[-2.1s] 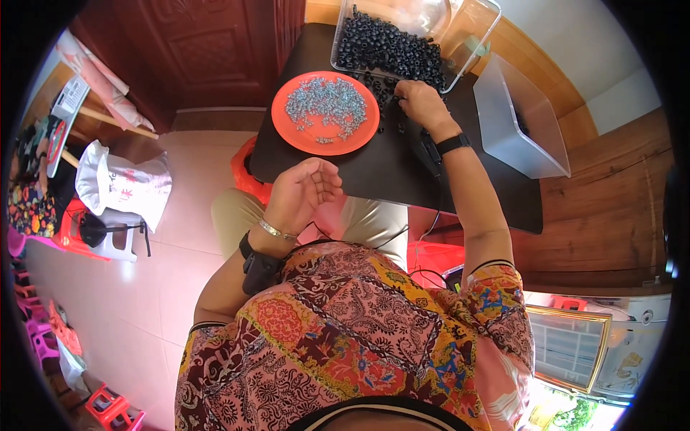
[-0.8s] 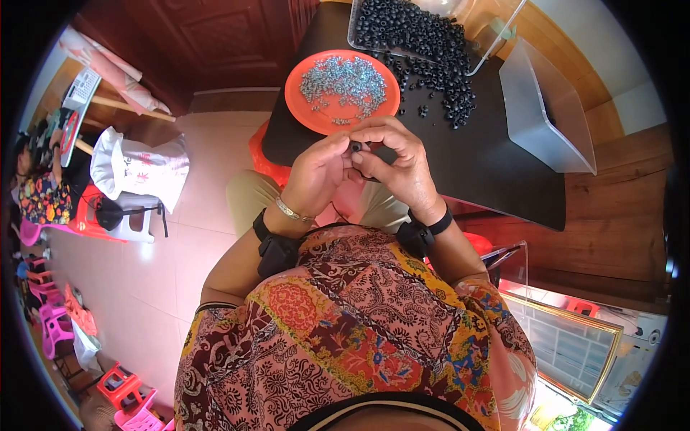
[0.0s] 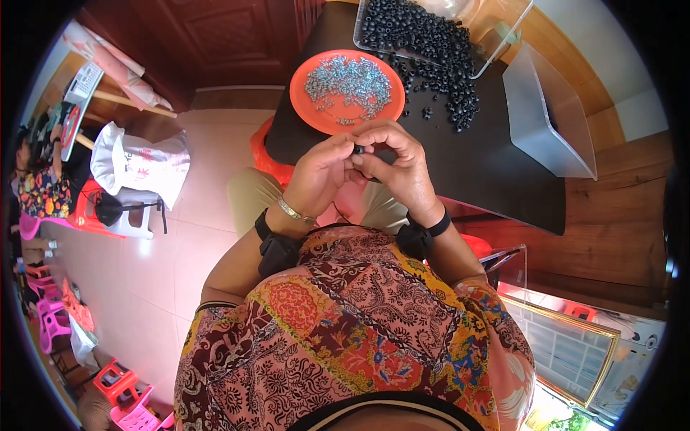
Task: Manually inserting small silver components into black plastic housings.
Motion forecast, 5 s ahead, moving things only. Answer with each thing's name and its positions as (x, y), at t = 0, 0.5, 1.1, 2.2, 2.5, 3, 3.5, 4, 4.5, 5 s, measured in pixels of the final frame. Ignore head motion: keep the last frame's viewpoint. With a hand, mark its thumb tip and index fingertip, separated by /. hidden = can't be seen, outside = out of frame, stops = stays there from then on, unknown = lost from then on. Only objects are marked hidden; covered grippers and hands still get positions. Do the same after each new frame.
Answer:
black plastic housing: (359, 150) (357, 152) (323, 140) (323, 138) (324, 139) (336, 142) (333, 143) (330, 143) stops
left hand: (345, 140)/(365, 145) (346, 145)/(362, 149) (312, 139)/(328, 144) (312, 137)/(329, 141) (312, 138)/(329, 143) (327, 137)/(347, 140) (320, 139)/(344, 140) (320, 138)/(338, 142) (319, 140)/(329, 150) (319, 139)/(330, 151)
right hand: (360, 160)/(359, 144) (359, 161)/(359, 146) (355, 107)/(354, 98) (338, 113)/(332, 110) (336, 111)/(333, 109) (341, 138)/(337, 133) (342, 147)/(342, 140) (356, 155)/(359, 147) (469, 114)/(466, 112) (460, 116)/(458, 112)

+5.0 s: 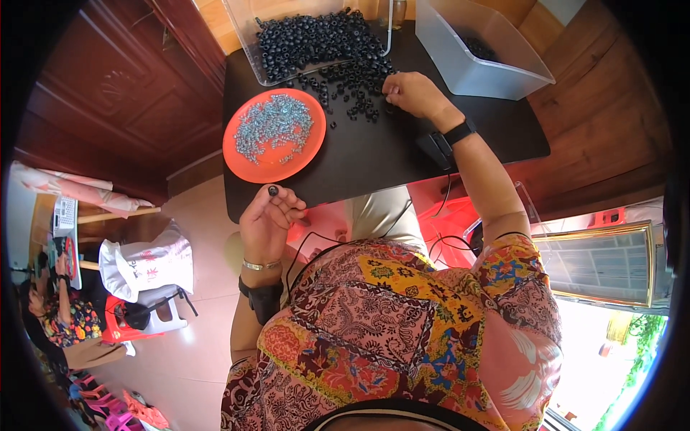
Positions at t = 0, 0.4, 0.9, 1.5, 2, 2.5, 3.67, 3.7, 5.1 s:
black plastic housing: (273, 191) (274, 190) (282, 185) (284, 184) (288, 185) (287, 187) (291, 188) (291, 188) hidden
small black plastic cap: hidden (380, 87) (304, 145) (287, 170) (287, 182) (286, 185) (291, 185) (291, 185) hidden
left hand: (267, 190)/(280, 196) (266, 190)/(280, 194) (270, 185)/(289, 189) (270, 184)/(291, 188) (277, 186)/(294, 184) (279, 187)/(295, 183) (277, 187)/(298, 181) (276, 188)/(297, 182) (258, 187)/(282, 183)
right hand: (390, 96)/(387, 93) (385, 92)/(386, 88) (311, 142)/(299, 140) (294, 165)/(286, 166) (293, 177)/(285, 178) (293, 181)/(284, 179) (295, 195)/(288, 180) (295, 197)/(286, 180) outside

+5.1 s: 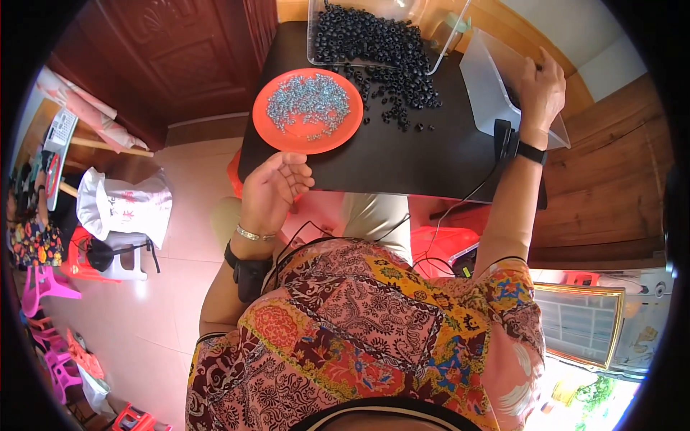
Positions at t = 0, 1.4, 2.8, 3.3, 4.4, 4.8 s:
black plastic housing: hidden (317, 159) (314, 177) (308, 167) (313, 112) (314, 113)
left hand: (276, 156)/(301, 160) (308, 158)/(329, 155) (308, 177)/(322, 177) (298, 161)/(311, 165) (307, 107)/(307, 120) (308, 108)/(310, 123)
right hand: (533, 57)/(538, 51) (321, 168)/(312, 152) (321, 180)/(318, 174) (314, 165)/(309, 158) (318, 114)/(318, 113) (321, 114)/(322, 111)

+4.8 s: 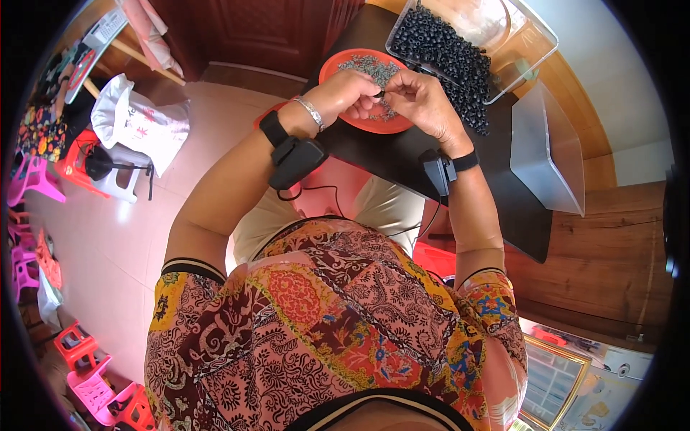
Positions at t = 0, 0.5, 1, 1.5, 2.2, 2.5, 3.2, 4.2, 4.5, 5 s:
black plastic housing: (381, 94) hidden hidden hidden hidden hidden (357, 100) (367, 100) (365, 96) (368, 92)
left hand: (377, 87)/(373, 101) (374, 94)/(370, 96) (384, 100)/(378, 101) (349, 97)/(346, 101) (361, 115)/(361, 118) (358, 110)/(361, 116) (348, 96)/(362, 103) (358, 95)/(373, 103) (358, 90)/(371, 99) (357, 87)/(373, 96)
right hand: (387, 97)/(388, 95) (388, 88)/(387, 81) (394, 102)/(396, 101) (387, 114)/(381, 104) (388, 89)/(385, 84) (384, 97)/(384, 96) (384, 87)/(376, 79) (380, 99)/(376, 94) (378, 101)/(373, 92) (378, 97)/(373, 84)

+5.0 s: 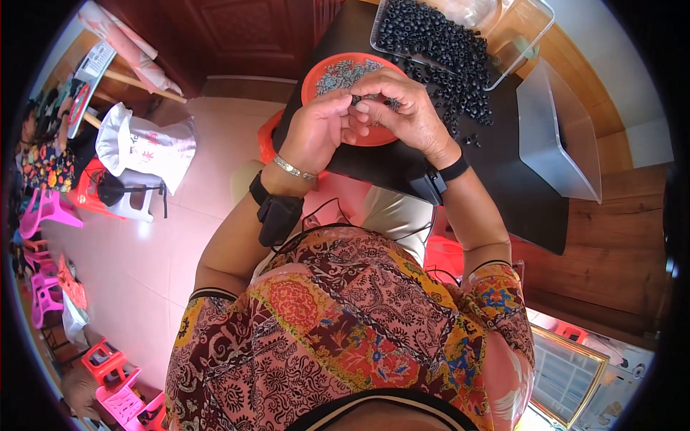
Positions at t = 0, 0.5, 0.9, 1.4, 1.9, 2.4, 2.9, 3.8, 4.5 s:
black plastic housing: (355, 100) (318, 100) (315, 101) (322, 109) (329, 116) (358, 132) (343, 137) (352, 141) (353, 142)
small silver component: (356, 99) (318, 99) (315, 100) (322, 107) (329, 115) (358, 131) (343, 136) hidden hidden
small black plastic cap: hidden hidden hidden hidden (436, 116) (375, 117) (351, 133) (354, 138) (354, 139)
left hand: (342, 96)/(360, 103) (307, 97)/(327, 103) (304, 98)/(322, 107) unknown
right hand: (365, 104)/(357, 92) (373, 111)/(368, 103) (438, 68)/(436, 59) (442, 125)/(442, 117) (442, 117)/(442, 111) (385, 116)/(372, 108) (359, 132)/(359, 129) (362, 141)/(356, 132) (353, 156)/(356, 132)

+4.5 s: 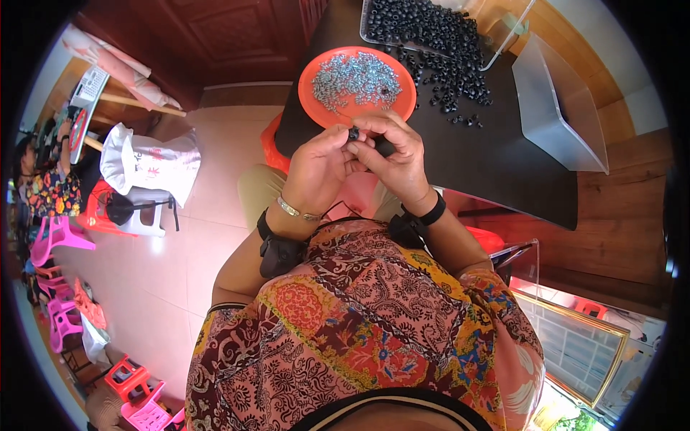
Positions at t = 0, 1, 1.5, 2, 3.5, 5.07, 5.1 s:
black plastic housing: (354, 134) (353, 137) (584, 72) hidden hidden hidden hidden
black plastic housing: hidden hidden hidden hidden (362, 140) (321, 142) (321, 141)
right hand: (355, 147)/(356, 123) (353, 144)/(356, 128) (576, 73)/(585, 66) (459, 105)/(457, 94) (366, 147)/(362, 127) (349, 109)/(349, 105) (350, 109)/(351, 105)

